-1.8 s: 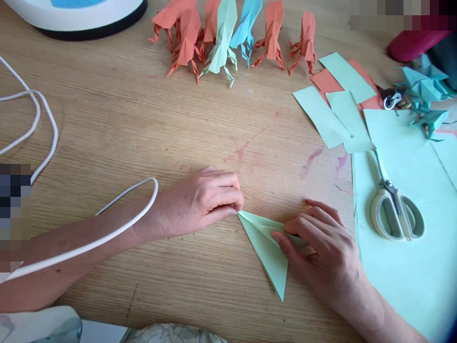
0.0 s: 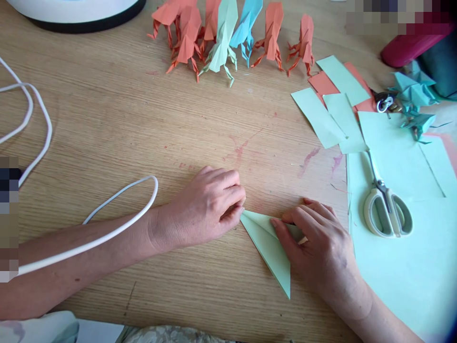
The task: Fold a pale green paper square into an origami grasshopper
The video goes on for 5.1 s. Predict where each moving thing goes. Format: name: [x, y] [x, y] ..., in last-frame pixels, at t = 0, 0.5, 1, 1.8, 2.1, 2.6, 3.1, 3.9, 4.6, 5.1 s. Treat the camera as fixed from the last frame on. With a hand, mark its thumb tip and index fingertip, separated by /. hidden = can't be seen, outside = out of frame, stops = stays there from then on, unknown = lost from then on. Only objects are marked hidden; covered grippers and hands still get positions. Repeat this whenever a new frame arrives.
left hand: [238, 200]/[233, 210] [238, 200]/[233, 210] [238, 200]/[234, 208] [234, 198]/[238, 204] [231, 222]/[246, 216] [227, 226]/[246, 218] [230, 227]/[247, 221] [235, 232]/[252, 219] [236, 242]/[261, 224] [238, 245]/[262, 228]
right hand: [279, 221]/[286, 234] [278, 220]/[285, 233] [277, 219]/[287, 235] [276, 217]/[285, 232] [276, 218]/[285, 233] [278, 218]/[286, 234] [279, 218]/[289, 232] [285, 217]/[289, 226] [289, 216]/[291, 220] [309, 227]/[307, 224]

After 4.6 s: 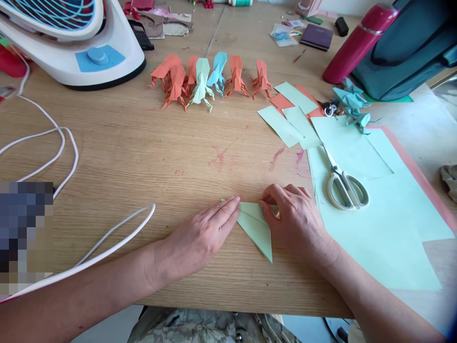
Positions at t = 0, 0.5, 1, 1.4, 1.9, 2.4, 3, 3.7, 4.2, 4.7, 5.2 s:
folded pale green origami paper: [255, 220] [251, 223] [248, 225] [246, 225] [247, 224] [248, 226] [247, 226] [241, 223] [248, 224] [257, 221] [256, 219]
left hand: [223, 227]/[242, 210] [225, 229]/[244, 213] [226, 237]/[246, 216] [225, 237]/[245, 211] [225, 235]/[247, 215] [237, 246]/[251, 217] [235, 237]/[250, 206] [218, 213]/[237, 204] [223, 215]/[236, 207] [249, 252]/[258, 232] [249, 253]/[261, 233]
right hand: [266, 202]/[268, 205] [279, 207]/[278, 205] [262, 236]/[254, 232] [252, 238]/[245, 218] [256, 243]/[251, 226] [261, 245]/[255, 231] [254, 241]/[250, 225] [240, 235]/[239, 212] [260, 248]/[255, 234] [293, 224]/[285, 214] [280, 218]/[286, 226]

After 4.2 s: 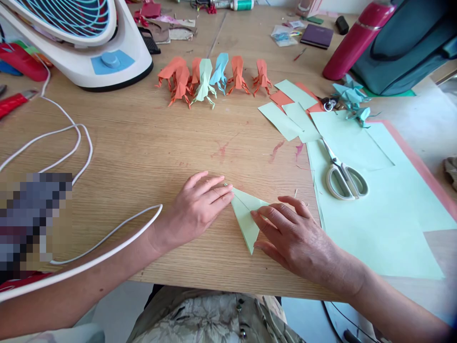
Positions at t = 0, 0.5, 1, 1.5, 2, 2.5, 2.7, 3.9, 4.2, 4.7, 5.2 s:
folded pale green origami paper: [247, 212] [256, 210] [255, 207] [255, 207] [258, 207] [253, 201] [256, 201] [257, 203] stops
left hand: [224, 203]/[237, 196] [249, 238]/[257, 220] [248, 238]/[260, 220] [250, 238]/[259, 219] [245, 243]/[263, 224] [242, 231]/[258, 218] [235, 224]/[254, 219] stops
right hand: [259, 234]/[254, 221] [290, 210]/[282, 201] [278, 205]/[284, 214] [282, 205]/[290, 212] [290, 216]/[280, 208] [285, 234]/[275, 227] [279, 235]/[265, 226] [270, 246]/[266, 244] [280, 257]/[276, 254] [259, 246]/[254, 230] [271, 257]/[265, 241]

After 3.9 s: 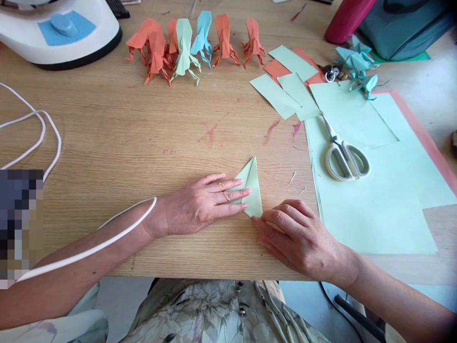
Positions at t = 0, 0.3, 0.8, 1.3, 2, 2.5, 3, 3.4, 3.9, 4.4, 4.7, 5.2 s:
folded pale green origami paper: [250, 190] [250, 191] [250, 189] [250, 191] [248, 190] [237, 191] [227, 197] [221, 195] [217, 212] [224, 205] [248, 177] [242, 139]
left hand: [226, 211]/[247, 210] [225, 212]/[248, 211] [225, 215]/[250, 210] [225, 214]/[249, 211] [224, 216]/[249, 210] [228, 226]/[246, 209] [230, 206]/[237, 178] [224, 202]/[221, 181] [222, 197]/[217, 184] [224, 204]/[217, 189] [247, 180]/[245, 165] [231, 130]/[219, 133]
right hand: [264, 233]/[260, 231] [274, 244]/[270, 242] [252, 234]/[248, 218] [265, 244]/[258, 229] [264, 239]/[258, 215] [284, 235]/[277, 222] [284, 222]/[273, 210] [285, 223]/[272, 213] [263, 209]/[254, 200] [259, 202]/[256, 188] [253, 176]/[258, 183] [248, 142]/[260, 155]

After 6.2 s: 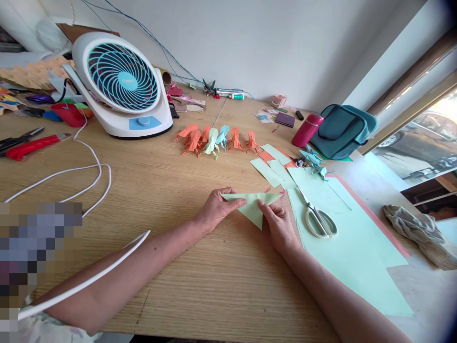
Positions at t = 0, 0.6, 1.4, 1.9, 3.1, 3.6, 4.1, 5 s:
folded pale green origami paper: [252, 204] [256, 207] [256, 213] [254, 218] [251, 229] [248, 228] [245, 227] [246, 235]
left hand: [252, 201]/[239, 205] [256, 207]/[246, 212] [253, 210]/[247, 209] [257, 215]/[242, 214] [256, 218]/[244, 220] [254, 215]/[242, 218] [254, 212]/[240, 214] [252, 224]/[241, 224]
right hand: [259, 204]/[258, 220] [254, 207]/[252, 203] [262, 207]/[257, 217] [260, 208]/[261, 219] [254, 211]/[261, 219] [264, 206]/[262, 214] [255, 213]/[265, 227] [266, 204]/[264, 218]

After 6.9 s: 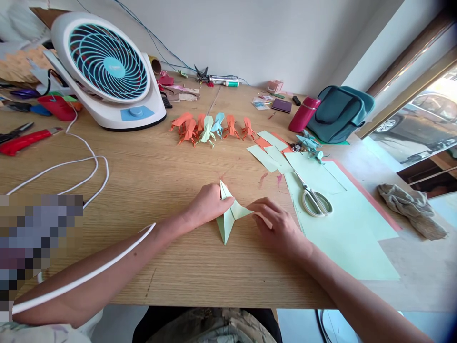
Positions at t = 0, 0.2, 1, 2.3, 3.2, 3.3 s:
folded pale green origami paper: [231, 211] [228, 217] [232, 222] stops
left hand: [230, 199]/[221, 204] [230, 206]/[227, 209] [238, 216]/[238, 208] [243, 216]/[237, 225] [244, 215]/[240, 223] [243, 215]/[241, 222]
right hand: [258, 215]/[247, 210] [255, 229]/[240, 224] [248, 236]/[239, 222] [249, 239]/[245, 232] [252, 245]/[252, 247] [252, 245]/[252, 247]

